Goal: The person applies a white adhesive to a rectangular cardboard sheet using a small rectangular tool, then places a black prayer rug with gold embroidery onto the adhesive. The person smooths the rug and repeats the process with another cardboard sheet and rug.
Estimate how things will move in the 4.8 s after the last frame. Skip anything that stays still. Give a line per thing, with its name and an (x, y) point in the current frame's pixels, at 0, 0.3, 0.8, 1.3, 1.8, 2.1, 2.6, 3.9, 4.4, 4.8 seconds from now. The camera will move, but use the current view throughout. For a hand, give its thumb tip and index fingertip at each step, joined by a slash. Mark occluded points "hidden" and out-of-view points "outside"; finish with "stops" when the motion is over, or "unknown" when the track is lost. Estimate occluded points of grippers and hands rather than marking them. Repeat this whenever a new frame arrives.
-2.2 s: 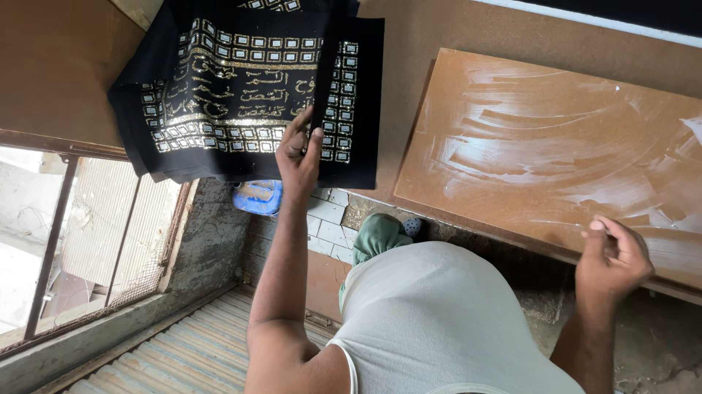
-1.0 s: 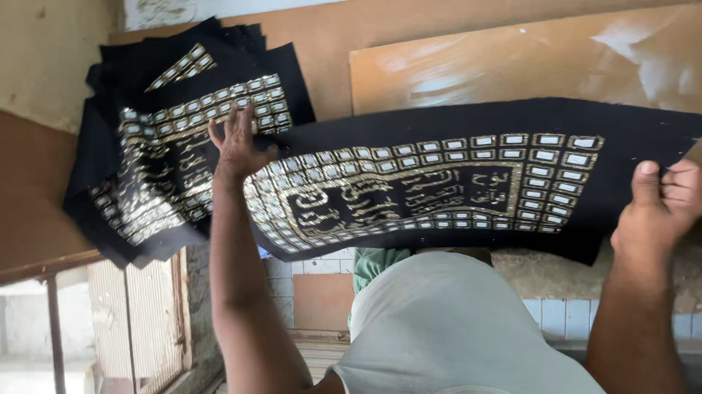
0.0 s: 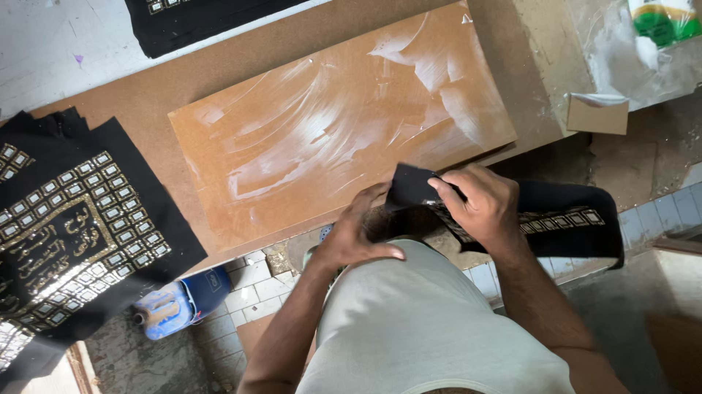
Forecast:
black rug with gold embroidery: (537, 222) (635, 205) (548, 207) (539, 197) (514, 184) (385, 184) (341, 143) (339, 125) (345, 115) (348, 115)
left hand: (397, 252)/(381, 188) (472, 192)/(467, 157) (483, 227)/(473, 203) (406, 233)/(401, 224) (292, 257)/(288, 247) (169, 247)/(158, 248) (119, 110)/(113, 111) (150, 83)/(155, 107) (116, 77)/(117, 94) (108, 72)/(109, 81)
right hand: (441, 184)/(455, 182) (509, 179)/(528, 171) (582, 197)/(573, 179) (673, 170)/(683, 160) (670, 118)/(677, 117) (597, 66)/(606, 64) outside outside outside outside

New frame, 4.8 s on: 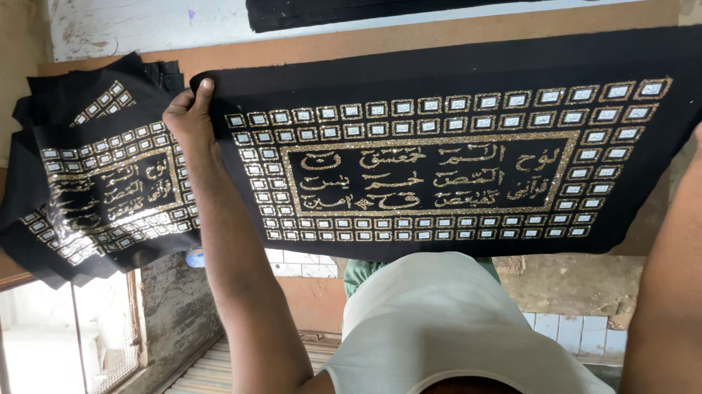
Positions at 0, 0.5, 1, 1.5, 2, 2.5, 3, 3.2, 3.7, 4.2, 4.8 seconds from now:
left hand: (209, 73)/(208, 80) (206, 70)/(208, 76) (224, 74)/(218, 83) (219, 71)/(225, 76) (259, 137)/(253, 137) (270, 141)/(265, 145) (266, 142)/(258, 146) (267, 141)/(259, 144) (269, 140)/(261, 142) (284, 165)/(235, 133) (269, 249)/(267, 251)
right hand: outside/(697, 45) (676, 41)/(678, 51) outside outside (655, 121)/(667, 125) (650, 119)/(658, 127) (656, 117)/(655, 125) (650, 119)/(647, 123) (650, 113)/(678, 106) (374, 243)/(368, 186) (415, 224)/(429, 185)

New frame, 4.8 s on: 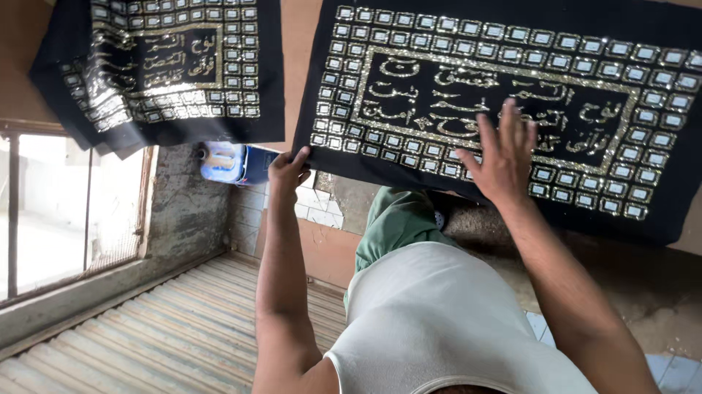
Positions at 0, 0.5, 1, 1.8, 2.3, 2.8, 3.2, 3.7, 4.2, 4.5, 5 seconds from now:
black rug with gold embroidery: (491, 107) (487, 109) (478, 108) (502, 110) (503, 113) (478, 111) (475, 110) (479, 111) (488, 105) (488, 102) (483, 106)
left hand: (307, 147)/(303, 152) (303, 148)/(298, 147) (299, 139)/(298, 142) (296, 139)/(301, 138) (312, 157)/(305, 138) (301, 156)/(292, 140) (307, 153)/(295, 144) (307, 154)/(284, 121) (393, 16)/outside (391, 13)/outside (405, 39)/(374, 2)
right hand: (461, 152)/(488, 114) (602, 209)/(660, 191) (631, 220)/(689, 216) (641, 216)/(648, 226) (617, 234)/(637, 248) (627, 240)/(673, 220) (653, 253)/(686, 224) (670, 244)/(701, 216) (661, 63)/outside (674, 55)/outside (619, 63)/(692, 42)

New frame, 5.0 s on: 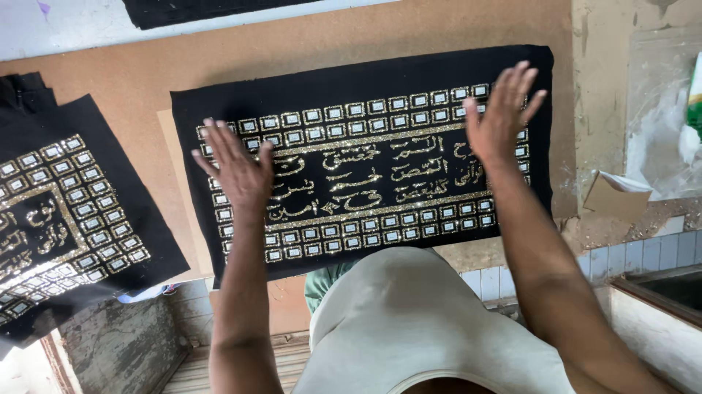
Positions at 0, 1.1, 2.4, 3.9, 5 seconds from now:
black rug with gold embroidery: (367, 175) (367, 175) (370, 173) outside outside
rectangular cardboard sheet: hidden hidden (353, 98) (353, 98) (380, 153)
left hand: (273, 143)/(226, 120) (354, 230)/(308, 200) (219, 281)/(224, 274) outside (413, 75)/(389, 71)
right hand: (456, 103)/(498, 72) (431, 216)/(460, 170) (554, 234)/(545, 220) outside (603, 201)/(619, 223)

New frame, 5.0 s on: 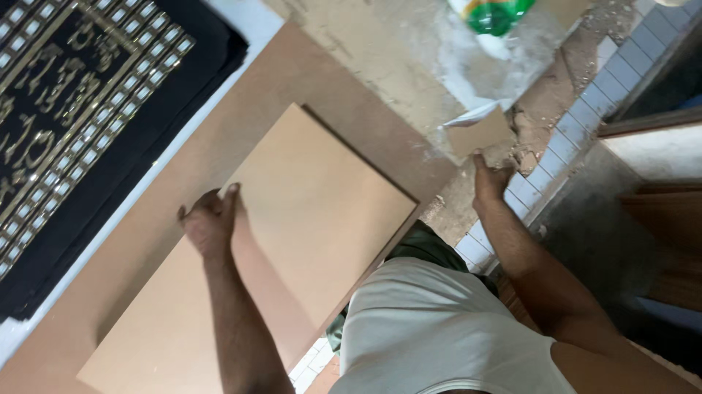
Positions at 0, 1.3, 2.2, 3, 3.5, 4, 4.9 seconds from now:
rectangular cardboard sheet: (258, 268) (249, 273) (255, 261) (257, 279) (268, 289) (261, 274) (257, 269)
small rectangular spreader card: (478, 134) (504, 54) (358, 254) (291, 315) outside (279, 364) (365, 297)
left hand: (237, 187)/(221, 195) (268, 311)/(254, 319) outside outside outside outside/(147, 393) outside
right hand: (472, 144)/(504, 146) (524, 57)/(514, 47) (373, 272)/(366, 260) (306, 340)/(300, 328) outside (297, 379)/(292, 367) (391, 289)/(376, 288)

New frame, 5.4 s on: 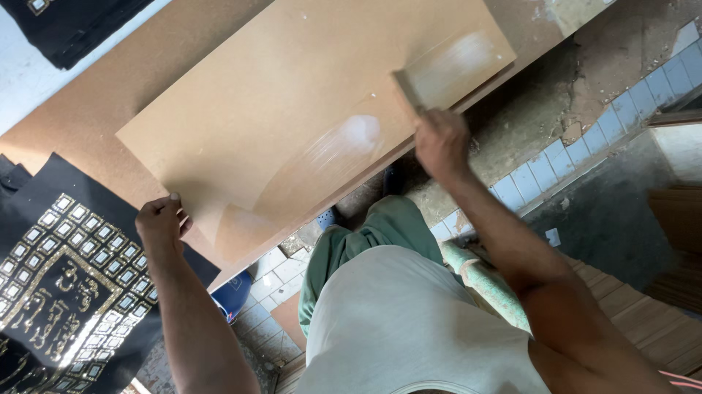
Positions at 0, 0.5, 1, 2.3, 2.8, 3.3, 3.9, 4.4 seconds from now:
rectangular cardboard sheet: (318, 104) (314, 109) (315, 105) (321, 118) (329, 111) (330, 101) (307, 13) (342, 35)
small rectangular spreader card: (407, 96) (376, 84) (222, 226) (239, 272) (272, 238) (496, 114) (607, 16) (485, 89)
left hand: (176, 198)/(175, 201) (178, 194)/(176, 198) (179, 193)/(178, 197) (178, 192)/(177, 197) (176, 190)/(177, 195) (135, 169)/(137, 162) (349, 173)/(346, 170) (333, 158)/(330, 147)
right hand: (419, 122)/(420, 115) (382, 119)/(390, 105) (246, 233)/(243, 224) (272, 263)/(262, 256) (306, 247)/(303, 238) (495, 140)/(492, 131) (608, 44)/(604, 32) (498, 108)/(493, 102)

